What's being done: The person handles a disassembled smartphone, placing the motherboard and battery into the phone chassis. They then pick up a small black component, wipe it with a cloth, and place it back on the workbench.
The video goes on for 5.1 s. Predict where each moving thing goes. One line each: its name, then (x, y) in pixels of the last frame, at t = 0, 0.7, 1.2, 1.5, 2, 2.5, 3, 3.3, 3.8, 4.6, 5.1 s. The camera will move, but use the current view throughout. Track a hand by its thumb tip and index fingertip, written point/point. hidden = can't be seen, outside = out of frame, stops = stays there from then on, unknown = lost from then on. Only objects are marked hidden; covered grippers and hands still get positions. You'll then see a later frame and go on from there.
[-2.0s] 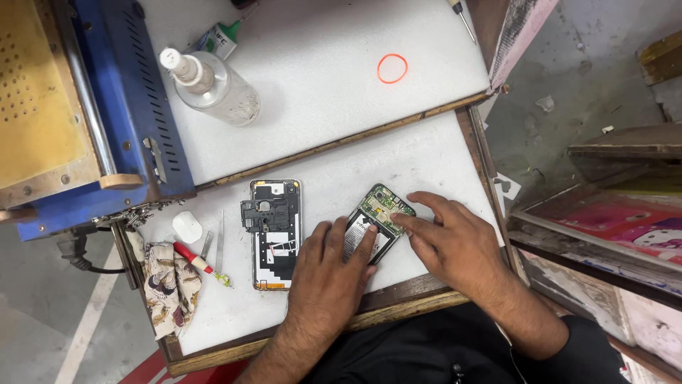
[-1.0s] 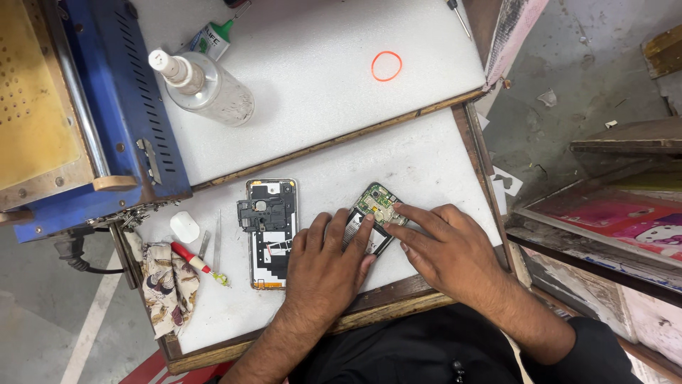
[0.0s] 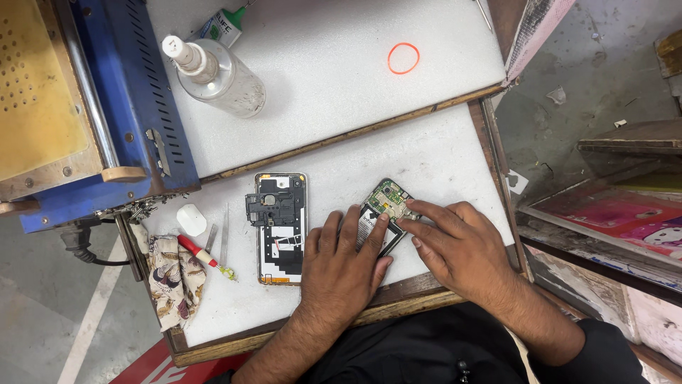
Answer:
opened smartphone with green motherboard and battery: (369, 222) (369, 222) (369, 222) (369, 222) (369, 222) (369, 222) (369, 222) (369, 222) (369, 222) (369, 222) (370, 202)
left hand: (391, 259)/(383, 218) (385, 273)/(388, 242) (380, 280)/(380, 243) (379, 271)/(378, 239) (383, 266)/(375, 232) (382, 260)/(373, 230) (378, 257)/(371, 226) (376, 255)/(366, 226) (367, 245)/(360, 216) (356, 237)/(357, 208) (342, 226)/(351, 200)
right hand: (414, 240)/(404, 221) (404, 234)/(402, 221) (405, 227)/(398, 211) (401, 224)/(393, 211) (391, 228)/(390, 217) (388, 221)/(388, 214) (381, 212)/(382, 205) (377, 212)/(376, 202) (372, 205)/(373, 193) (370, 198)/(372, 187) (369, 179)/(366, 168)

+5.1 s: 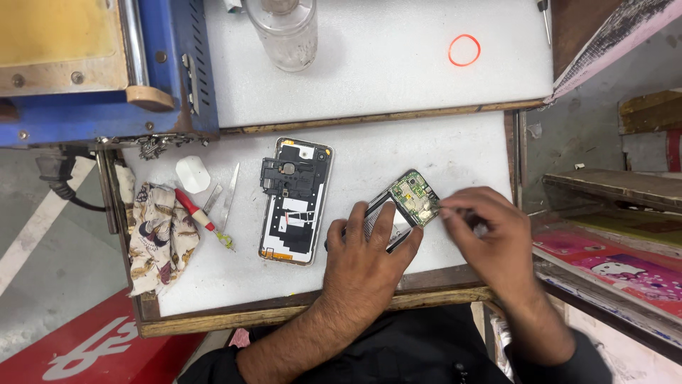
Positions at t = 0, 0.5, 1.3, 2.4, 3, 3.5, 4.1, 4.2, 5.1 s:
opened smartphone with green motherboard and battery: (386, 217) (408, 223) (407, 228) (405, 225) (402, 221) (405, 219) (406, 221) (407, 220) (408, 215)
left hand: (395, 252)/(414, 229) (423, 254)/(435, 231) (417, 241)/(422, 224) (416, 239)/(416, 221) (414, 237)/(414, 217) (419, 239)/(417, 218) (425, 242)/(426, 221) (425, 242)/(426, 221) (413, 244)/(427, 219)
right hand: (441, 212)/(440, 199) (453, 233)/(454, 181) (444, 227)/(444, 190) (441, 222)/(440, 196) (439, 218)/(434, 189) (445, 219)/(441, 189) (447, 217)/(444, 191) (448, 218)/(444, 190) (447, 220)/(440, 186)

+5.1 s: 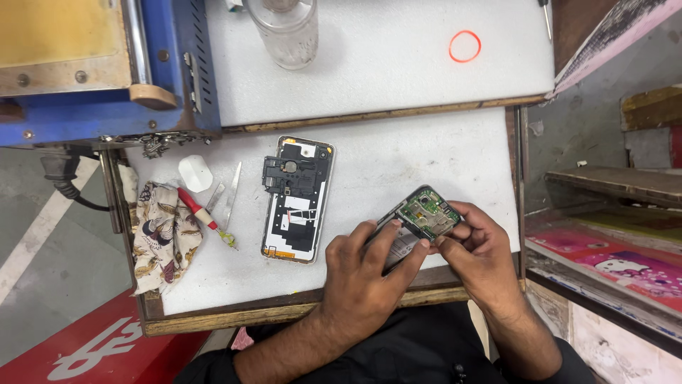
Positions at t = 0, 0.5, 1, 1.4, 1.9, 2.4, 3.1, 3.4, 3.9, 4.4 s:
opened smartphone with green motherboard and battery: (408, 231) (402, 250) (429, 215) (423, 213) (430, 204) stops
black plastic motherboard cover: (288, 176) (288, 176) (288, 176) (288, 176) (288, 176) (288, 176) (288, 176) (288, 176) (288, 176) (302, 169)
left hand: (412, 262)/(423, 242) (378, 279)/(367, 223) (254, 273)/(246, 243) (269, 259)/(259, 232) (383, 245)/(382, 216) (380, 241)/(403, 207) (384, 258)/(385, 213) (381, 257)/(386, 210) (266, 195)/(246, 156) (286, 204)/(275, 167)
right hand: (441, 239)/(435, 209) (444, 240)/(428, 198) (407, 199)/(395, 185) (455, 208)/(431, 186) (419, 234)/(418, 196) (425, 224)/(415, 196) (413, 226)/(401, 194) (409, 223)/(402, 190) (429, 210)/(416, 186) (473, 212)/(453, 199)

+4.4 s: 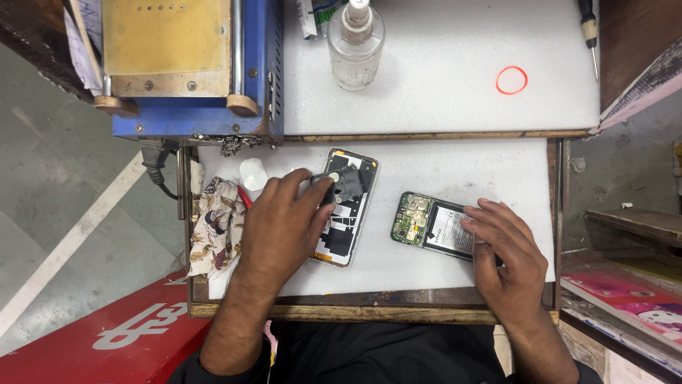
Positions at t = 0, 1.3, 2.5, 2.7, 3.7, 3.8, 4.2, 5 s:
black plastic motherboard cover: (341, 186) (295, 197) stops
patterned cloth rag: (216, 224) (216, 224) (281, 353) (379, 291) (404, 243) (403, 243) (404, 243) (416, 249)
small round fingerprint sensor: (335, 177) (302, 200) stops
left hand: (330, 213)/(324, 183) (379, 273)/(395, 236) (302, 335)/(276, 351) (414, 290)/(401, 281) (415, 261)/(419, 242) (415, 260)/(419, 241) (411, 260)/(415, 243) (416, 268)/(428, 248)
right hand: (483, 234)/(466, 222) (416, 253)/(418, 225) (449, 244)/(446, 223) (451, 244)/(446, 226) (455, 241)/(449, 224) (453, 241)/(449, 225) (448, 242)/(444, 226) (447, 244)/(441, 228)

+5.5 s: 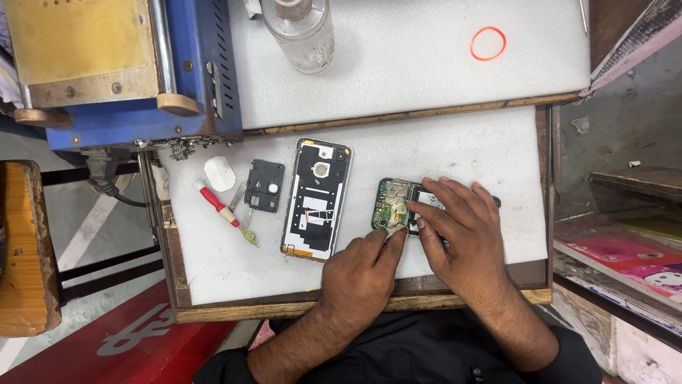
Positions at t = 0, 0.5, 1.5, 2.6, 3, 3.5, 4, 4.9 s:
opened smartphone with green motherboard and battery: (436, 209) (436, 209) (436, 209) (422, 214) (411, 207) (403, 207) stops
black plastic motherboard cover: (264, 186) (264, 186) (264, 186) (264, 186) (264, 186) (264, 186) (265, 192) (387, 261)
patterned cloth rag: (394, 229) (393, 231) (188, 253) stops
left hand: (386, 252)/(399, 229) (386, 254)/(397, 232) (303, 283)/(292, 260) (376, 288)/(370, 249) (374, 270)/(361, 225) (261, 226)/(246, 205) (256, 210)/(247, 190) (385, 281)/(384, 272)
right hand: (421, 223)/(415, 205) (419, 225)/(412, 208) outside (430, 223)/(423, 199) (428, 217)/(457, 160) (438, 230)/(438, 207) (434, 233)/(428, 218) (405, 270)/(402, 257)

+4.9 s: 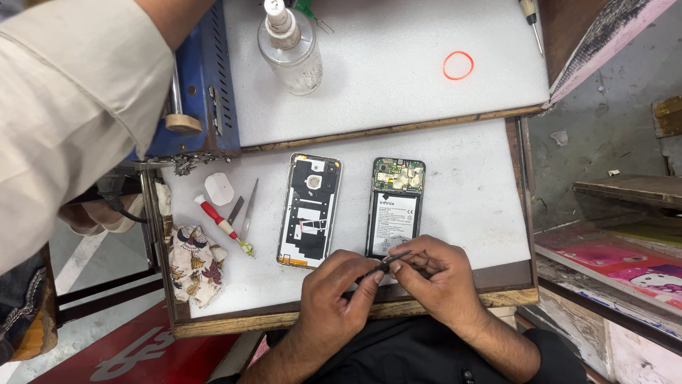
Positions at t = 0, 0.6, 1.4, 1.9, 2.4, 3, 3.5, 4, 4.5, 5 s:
black plastic motherboard cover: (382, 266) (389, 281) (398, 284) (401, 294) (350, 264) (425, 273) (418, 280) (471, 242) (460, 194) (465, 187)
small round fingerprint sensor: hidden hidden (386, 279) (380, 281) (280, 261) (310, 253) (333, 248) (333, 248) (333, 248) hidden
left hand: (379, 274)/(378, 265) (377, 281)/(375, 253) (377, 280)/(381, 277) (372, 280)/(370, 278) (267, 262)/(273, 260) (338, 263)/(336, 248) (397, 291)/(395, 278) (225, 254)/(221, 271) (165, 254)/(169, 275) (318, 269)/(329, 246)
right hand: (397, 266)/(393, 255) (397, 277)/(389, 263) (403, 279)/(392, 273) (404, 283)/(400, 280) (372, 272)/(364, 253) (424, 261)/(408, 256) (414, 270)/(406, 261) (469, 238)/(455, 228) (482, 199)/(489, 176) (482, 194)/(483, 188)

